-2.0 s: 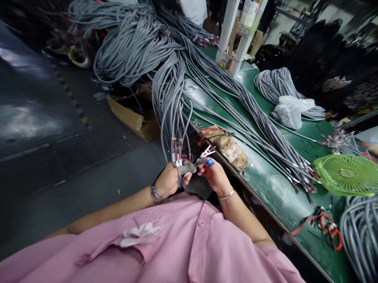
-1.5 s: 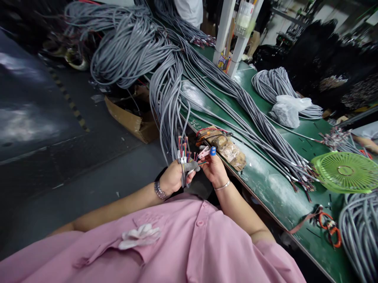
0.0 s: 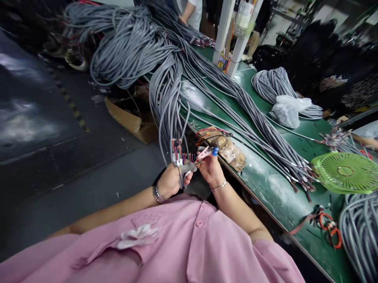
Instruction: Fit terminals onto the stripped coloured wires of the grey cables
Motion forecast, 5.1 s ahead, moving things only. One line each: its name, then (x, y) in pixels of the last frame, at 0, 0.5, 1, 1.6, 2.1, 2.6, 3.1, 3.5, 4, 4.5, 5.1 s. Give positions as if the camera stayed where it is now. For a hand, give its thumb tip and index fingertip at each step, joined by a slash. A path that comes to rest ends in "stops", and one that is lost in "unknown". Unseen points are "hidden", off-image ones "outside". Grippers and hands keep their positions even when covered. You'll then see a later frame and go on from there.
left hand: (194, 165)/(193, 170) (195, 177)/(192, 182) (195, 172)/(192, 177) (192, 168)/(191, 172) (189, 165)/(189, 169) (196, 164)/(196, 169) (195, 167)/(194, 171) (192, 164)/(193, 168) (195, 164)/(195, 169) (191, 164)/(191, 169) (194, 164)/(194, 167)
right hand: (216, 148)/(202, 151) (194, 171)/(195, 171) (197, 168)/(198, 168) (195, 165)/(197, 167) (215, 151)/(203, 155) (210, 149)/(203, 153) (214, 149)/(203, 152) (212, 151)/(204, 154) (211, 148)/(203, 149) (211, 151)/(204, 154) (214, 147)/(205, 149)

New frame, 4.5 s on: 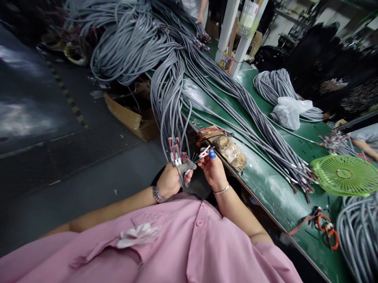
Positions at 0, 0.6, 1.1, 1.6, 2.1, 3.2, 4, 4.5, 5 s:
left hand: (192, 163)/(192, 167) (196, 163)/(196, 166) (193, 165)/(193, 169) (194, 161)/(194, 165) (195, 163)/(195, 167) (193, 170)/(192, 175) (189, 163)/(191, 165) (195, 167)/(194, 171) (191, 164)/(192, 169)
right hand: (212, 150)/(206, 153) (215, 147)/(206, 148) (218, 149)/(206, 152) (214, 149)/(207, 151) (214, 149)/(206, 151) (196, 167)/(198, 168) (216, 151)/(205, 155) (199, 163)/(199, 164) (198, 164)/(200, 164)

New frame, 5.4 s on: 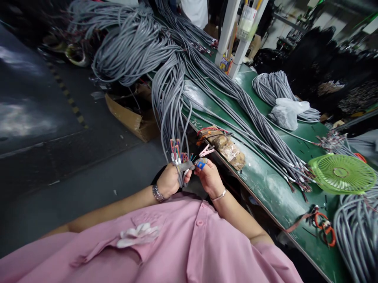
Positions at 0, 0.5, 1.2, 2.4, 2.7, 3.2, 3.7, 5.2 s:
bunch of grey cables with coloured wire ends: (175, 151) (174, 151) (177, 150) (174, 154) (171, 151) (175, 149) (176, 150) (179, 159)
left hand: (190, 163)/(191, 168) (192, 162)/(194, 165) (195, 160)/(195, 164) (193, 168)/(193, 166) (190, 165)/(191, 160) (195, 161)/(194, 156) (194, 163)/(194, 158) (198, 182)/(202, 162)
right hand: (198, 165)/(199, 164) (216, 150)/(205, 153) (213, 148)/(208, 150) (197, 164)/(198, 167) (199, 163)/(199, 165) (217, 147)/(206, 151) (215, 148)/(206, 151) (194, 173)/(193, 172)

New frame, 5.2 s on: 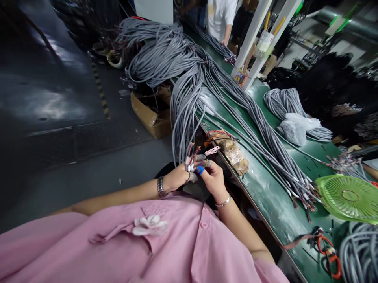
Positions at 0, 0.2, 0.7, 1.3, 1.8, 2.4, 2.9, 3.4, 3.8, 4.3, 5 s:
bunch of grey cables with coloured wire ends: (187, 154) (184, 153) (185, 157) (184, 159) (167, 151) (191, 154) (186, 149) (185, 147) (187, 148) (192, 145) (193, 145)
left hand: (200, 178)/(207, 161) (197, 176)/(203, 162) (197, 176)/(198, 176) (198, 182)/(202, 167) (178, 155)/(180, 158) (201, 169)/(195, 179) (199, 164)/(196, 168) (197, 163)/(194, 167) (199, 165)/(195, 168) (202, 162)/(199, 165) (202, 161)/(200, 165)
right hand: (198, 169)/(198, 169) (201, 171)/(201, 170) (200, 168)/(202, 164) (199, 173)/(202, 166) (203, 171)/(201, 169) (203, 164)/(205, 166) (203, 163)/(204, 167) (204, 164)/(203, 166) (217, 157)/(207, 160) (218, 148)/(211, 153) (221, 148)/(212, 151)

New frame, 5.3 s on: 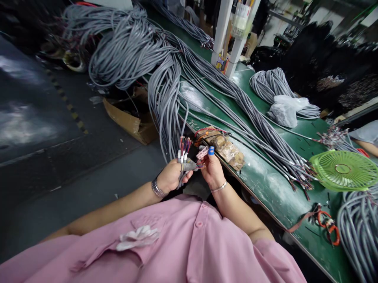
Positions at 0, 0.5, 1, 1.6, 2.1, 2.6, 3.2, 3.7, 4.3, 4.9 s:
bunch of grey cables with coloured wire ends: (182, 149) (181, 150) (178, 150) (182, 150) (175, 152) (178, 149) (174, 159) (175, 158) (172, 154) (178, 151)
left hand: (195, 166)/(193, 170) (196, 167)/(191, 174) (193, 166)/(190, 171) (196, 166)/(194, 170) (192, 168)/(189, 173) (193, 163)/(190, 167) (190, 173)/(188, 180) (190, 171)/(188, 180) (189, 167)/(187, 171) (195, 163)/(193, 167)
right hand: (212, 146)/(204, 152) (213, 147)/(203, 152) (213, 151)/(203, 154) (211, 147)/(202, 149) (210, 150)/(202, 152) (211, 149)/(203, 152) (191, 168)/(193, 169) (191, 166)/(191, 168) (206, 158)/(199, 163) (211, 147)/(203, 152)

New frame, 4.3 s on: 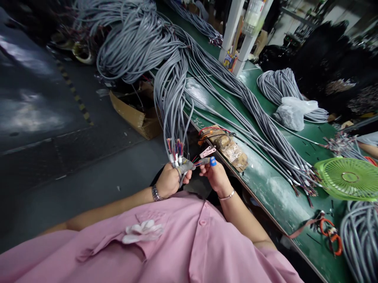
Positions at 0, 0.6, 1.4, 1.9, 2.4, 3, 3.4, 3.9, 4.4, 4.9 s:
bunch of grey cables with coloured wire ends: (175, 151) (182, 149) (179, 148) (181, 148) (176, 152) (178, 154) (177, 151) (184, 147) (186, 148) (180, 151)
left hand: (192, 165)/(190, 169) (199, 162)/(196, 166) (194, 162)/(194, 165) (197, 162)/(194, 165) (192, 165)/(190, 170) (195, 168)/(193, 174) (192, 165)/(191, 170) (199, 164)/(195, 169) (200, 163)/(195, 169) (197, 166)/(193, 172)
right hand: (210, 158)/(203, 162) (215, 147)/(207, 151) (214, 149)/(206, 151) (214, 148)/(207, 151) (210, 157)/(202, 159) (199, 165)/(199, 167) (198, 169)/(200, 171) (216, 149)/(206, 152) (213, 147)/(207, 152) (217, 148)/(208, 150)

